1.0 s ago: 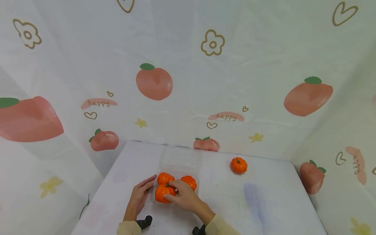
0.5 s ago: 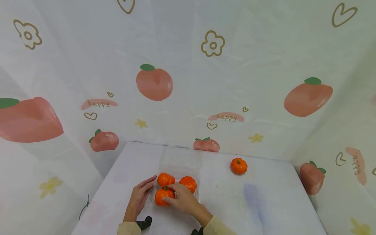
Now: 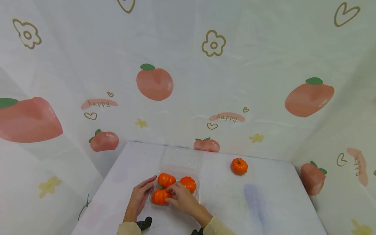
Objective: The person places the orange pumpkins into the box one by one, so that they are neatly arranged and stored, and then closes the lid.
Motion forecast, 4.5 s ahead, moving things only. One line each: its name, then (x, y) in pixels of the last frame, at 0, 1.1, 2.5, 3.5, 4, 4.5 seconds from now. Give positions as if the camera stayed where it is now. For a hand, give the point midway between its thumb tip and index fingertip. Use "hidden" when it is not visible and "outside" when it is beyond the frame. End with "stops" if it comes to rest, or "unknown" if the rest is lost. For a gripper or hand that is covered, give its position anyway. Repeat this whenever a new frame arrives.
right hand: (163, 198) (175, 182) (200, 173) (223, 170) (234, 167) (237, 168)

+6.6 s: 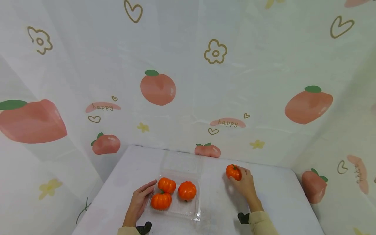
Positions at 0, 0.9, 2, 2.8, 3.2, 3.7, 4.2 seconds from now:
small orange pumpkin: (234, 172) (227, 166) (211, 177) (199, 187) (193, 193) (189, 199) (186, 204)
right hand: (233, 173) (226, 167) (211, 178) (198, 186) (193, 193) (188, 198) (185, 205)

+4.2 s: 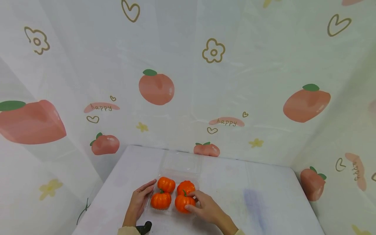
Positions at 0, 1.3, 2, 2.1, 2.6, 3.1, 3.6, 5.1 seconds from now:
right hand: (185, 204) (188, 200) (199, 182) (200, 180) (201, 175) (200, 171) (200, 173) (201, 167)

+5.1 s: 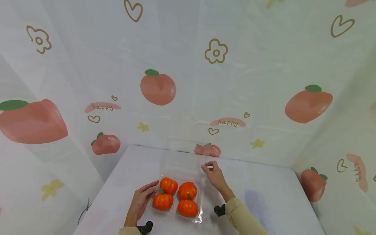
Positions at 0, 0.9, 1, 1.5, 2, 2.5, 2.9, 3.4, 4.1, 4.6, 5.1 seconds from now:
small orange pumpkin: (163, 202) (163, 202) (163, 202) (163, 202) (163, 202) (163, 202) (163, 202) (164, 201) (168, 197) (169, 197) (171, 192)
small orange pumpkin: (188, 208) (188, 208) (188, 208) (188, 208) (188, 208) (188, 208) (188, 208) (189, 207) (193, 203) (193, 201) (194, 197)
clear plastic box with hinged lid: (178, 192) (178, 192) (178, 192) (178, 193) (178, 193) (177, 194) (178, 195) (178, 196) (182, 192) (182, 191) (184, 187)
right hand: (202, 167) (203, 169) (203, 170) (203, 175) (203, 180) (202, 189) (200, 193) (201, 196) (205, 191) (204, 209) (202, 210)

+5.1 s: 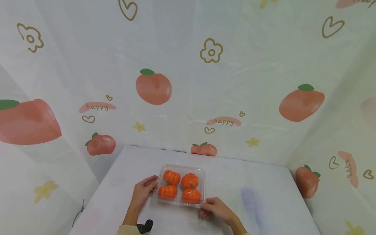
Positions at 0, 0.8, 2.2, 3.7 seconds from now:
small orange pumpkin: (167, 192) (168, 187) (173, 181) (173, 180)
small orange pumpkin: (191, 196) (192, 190) (195, 185) (195, 183)
clear plastic box with hinged lid: (180, 186) (181, 181) (185, 175) (185, 174)
left hand: (154, 180) (153, 194) (160, 188) (160, 188)
right hand: (198, 209) (198, 201) (203, 196) (202, 195)

